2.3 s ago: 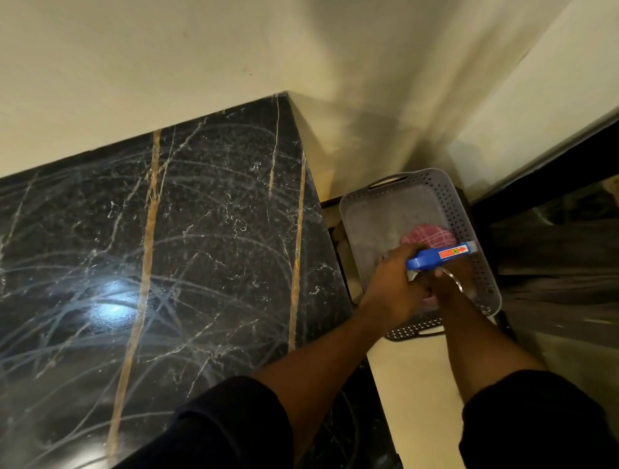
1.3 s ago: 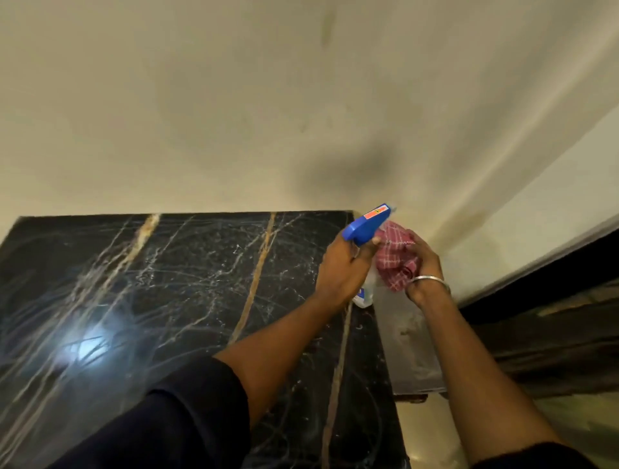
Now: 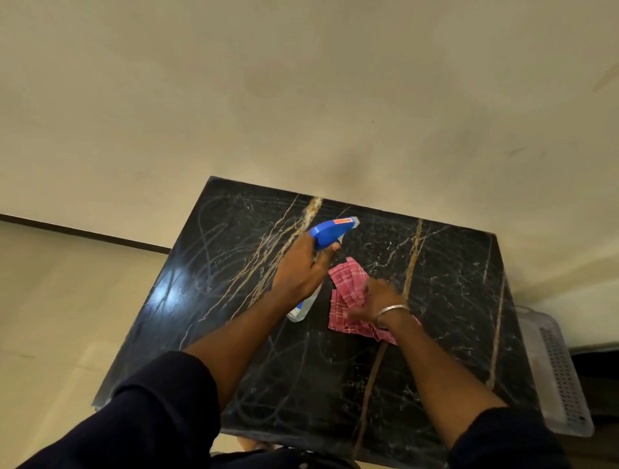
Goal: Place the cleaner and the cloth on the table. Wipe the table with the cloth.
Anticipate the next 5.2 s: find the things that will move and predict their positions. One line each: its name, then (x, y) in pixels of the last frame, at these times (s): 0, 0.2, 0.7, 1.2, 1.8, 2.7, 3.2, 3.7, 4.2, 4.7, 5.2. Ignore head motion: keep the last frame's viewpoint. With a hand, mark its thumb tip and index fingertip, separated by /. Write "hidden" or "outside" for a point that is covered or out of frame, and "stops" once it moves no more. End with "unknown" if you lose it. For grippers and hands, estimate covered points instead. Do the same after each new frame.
clear spray bottle with blue nozzle: (313, 271) (317, 271) (332, 281) (331, 301) (309, 275) (310, 293) (315, 295) (311, 299) (297, 303) (237, 279) (210, 255)
pink checked cloth: (354, 300) (355, 298) (365, 317) (361, 322) (365, 292) (381, 276) (393, 259) (393, 256) (371, 255) (328, 220) (263, 200)
left hand: (333, 243)/(328, 238) (341, 246)/(334, 240) (355, 255)/(346, 246) (358, 276)/(352, 264) (344, 248)/(340, 242) (349, 262)/(348, 244) (363, 267)/(355, 258) (355, 263)/(347, 260) (345, 263)/(339, 258) (277, 236)/(270, 241) (242, 211)/(236, 213)
right hand: (346, 315)/(366, 291) (357, 317)/(361, 296) (366, 350)/(364, 339) (369, 323)/(374, 315) (388, 304)/(380, 271) (388, 287)/(386, 280) (405, 253)/(404, 258) (405, 251)/(404, 256) (380, 250)/(380, 255) (322, 220)/(326, 219) (255, 218)/(262, 198)

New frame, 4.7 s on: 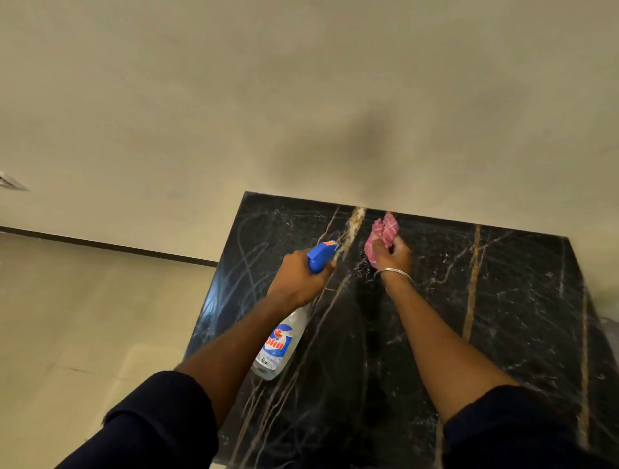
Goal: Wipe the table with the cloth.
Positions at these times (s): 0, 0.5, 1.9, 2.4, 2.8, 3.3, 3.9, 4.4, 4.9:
clear spray bottle with blue nozzle: (293, 315) (259, 286) (212, 285) (211, 290) (197, 298) (209, 304) (175, 300) stops
pink checked cloth: (381, 237) (304, 215) (243, 210) (324, 219) (245, 223) (306, 238) (236, 241) (305, 253) (274, 257)
left hand: (332, 264)/(325, 271) (289, 235)/(282, 238) (233, 232)/(229, 235) (232, 235)/(229, 238) (219, 243)/(214, 248) (230, 246)/(228, 249) (207, 246)/(204, 250) (208, 244)/(206, 246) (211, 248)/(207, 251)
right hand: (375, 238)/(377, 236) (297, 236)/(302, 213) (244, 232)/(246, 206) (309, 231)/(333, 225) (235, 244)/(251, 224) (297, 253)/(313, 237) (222, 255)/(238, 244) (289, 264)/(313, 254) (263, 274)/(281, 257)

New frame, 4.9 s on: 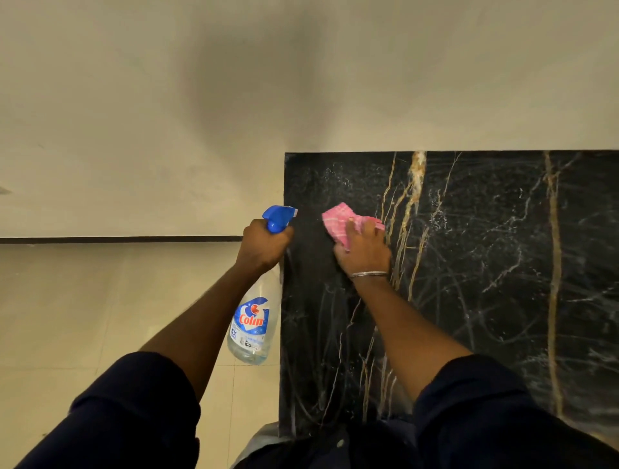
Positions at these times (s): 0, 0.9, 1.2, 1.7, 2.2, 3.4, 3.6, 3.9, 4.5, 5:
clear spray bottle with blue nozzle: (261, 290) (283, 313) (285, 318) (266, 313) (259, 308) (269, 322) (263, 328) (265, 333) (265, 350) (270, 365)
pink checked cloth: (346, 223) (368, 236) (367, 240) (340, 232) (321, 241) (381, 253) (318, 267) (319, 275) (330, 285) (350, 292)
left hand: (288, 227)/(283, 231) (336, 239)/(326, 240) (338, 243)/(328, 248) (305, 241)/(295, 245) (299, 241)/(294, 245) (305, 256)/(302, 257) (299, 261)/(293, 264) (300, 266)/(294, 268) (298, 280)/(294, 281) (305, 295)/(300, 293)
right hand: (339, 244)/(352, 222) (392, 235)/(369, 227) (389, 239)/(368, 232) (333, 248)/(345, 223) (310, 260)/(315, 233) (367, 273)/(386, 249) (305, 286)/(320, 256) (309, 300)/(319, 263) (317, 313)/(336, 274) (348, 310)/(356, 278)

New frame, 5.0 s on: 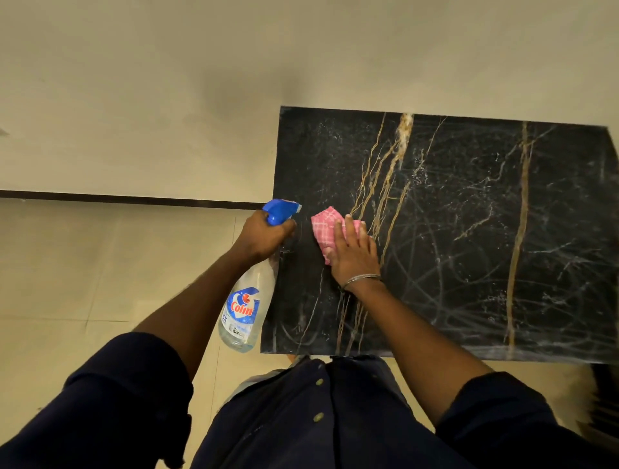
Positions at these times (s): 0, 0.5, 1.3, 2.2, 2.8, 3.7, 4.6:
clear spray bottle with blue nozzle: (255, 280) (247, 288) (253, 299) (245, 326) (252, 323) (261, 322) (261, 268)
pink checked cloth: (333, 230) (299, 235) (302, 249) (291, 282) (310, 290) (335, 306) (329, 195)
left hand: (290, 221)/(287, 220) (279, 223)/(274, 224) (286, 235)/(279, 235) (277, 261)/(270, 261) (283, 260)/(276, 259) (293, 256)/(288, 256) (293, 208)/(288, 209)
right hand: (330, 245)/(339, 219) (281, 255)/(289, 219) (285, 276)/(299, 237) (271, 310)/(275, 268) (305, 322)/(313, 278) (340, 334)/(338, 295) (331, 214)/(330, 187)

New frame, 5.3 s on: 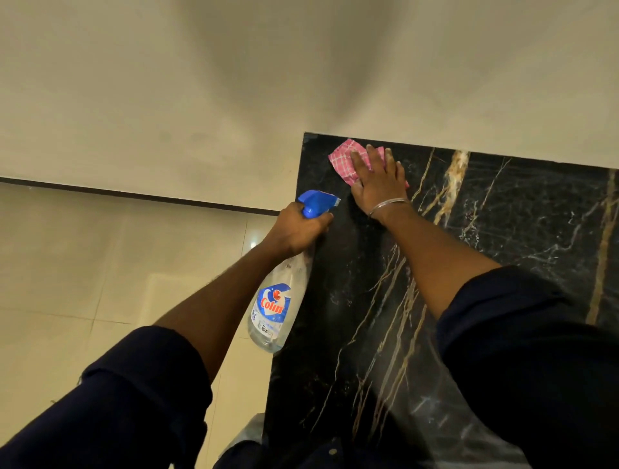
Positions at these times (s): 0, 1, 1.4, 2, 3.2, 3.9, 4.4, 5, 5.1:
clear spray bottle with blue nozzle: (287, 276) (331, 321) (375, 335) (400, 321) (364, 260) (356, 259) (367, 261) (359, 264) (366, 266)
pink checked cloth: (355, 161) (431, 253) (478, 249) (477, 232) (494, 169) (381, 156) (500, 177) (434, 194) (482, 197)
left hand: (328, 213)/(324, 215) (385, 252)/(381, 250) (446, 259)/(441, 254) (450, 243)/(440, 247) (405, 195)/(399, 193) (399, 195)/(381, 188) (407, 199)/(399, 199) (406, 201)/(389, 198) (412, 202)/(400, 202)
right hand: (355, 180)/(357, 151) (450, 246)/(429, 238) (508, 246)/(482, 231) (501, 219)/(480, 216) (484, 202)/(500, 170) (379, 193)/(382, 160) (486, 204)/(501, 182) (434, 227)/(436, 194) (479, 227)/(486, 195)

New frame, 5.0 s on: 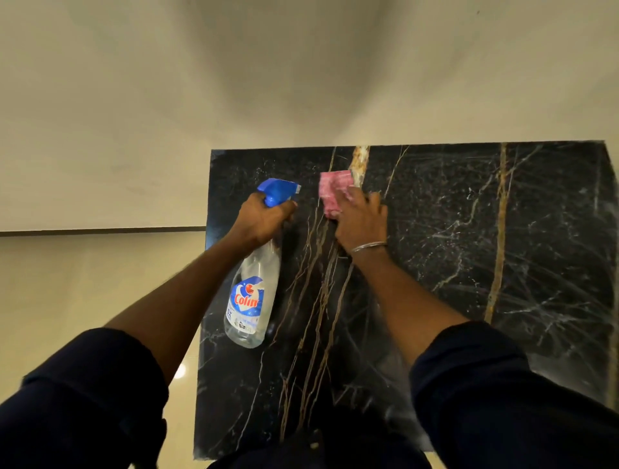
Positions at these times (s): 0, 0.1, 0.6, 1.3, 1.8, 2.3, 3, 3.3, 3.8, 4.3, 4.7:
clear spray bottle with blue nozzle: (259, 269) (264, 269) (266, 280) (279, 285) (262, 293) (267, 297) (257, 310) (265, 320) (296, 338) (317, 347) (312, 342)
pink checked cloth: (336, 191) (380, 187) (300, 190) (397, 195) (332, 214) (379, 211) (388, 224) (409, 249) (406, 260) (409, 266) (406, 263)
left hand: (291, 203)/(283, 201) (297, 203)/(291, 204) (300, 211)/(296, 212) (312, 218)/(309, 219) (298, 223)/(294, 225) (301, 225)/(296, 224) (290, 237)/(287, 237) (302, 251)/(299, 248) (360, 274)/(353, 263) (382, 275)/(374, 264) (375, 271)/(363, 267)
right hand: (341, 222)/(338, 191) (383, 216)/(385, 185) (300, 225)/(305, 202) (390, 224)/(397, 202) (334, 244)/(334, 216) (373, 237)/(384, 218) (381, 250)/(395, 230) (413, 238)/(403, 241) (458, 250)/(403, 243) (456, 248)/(402, 245) (448, 243)/(401, 241)

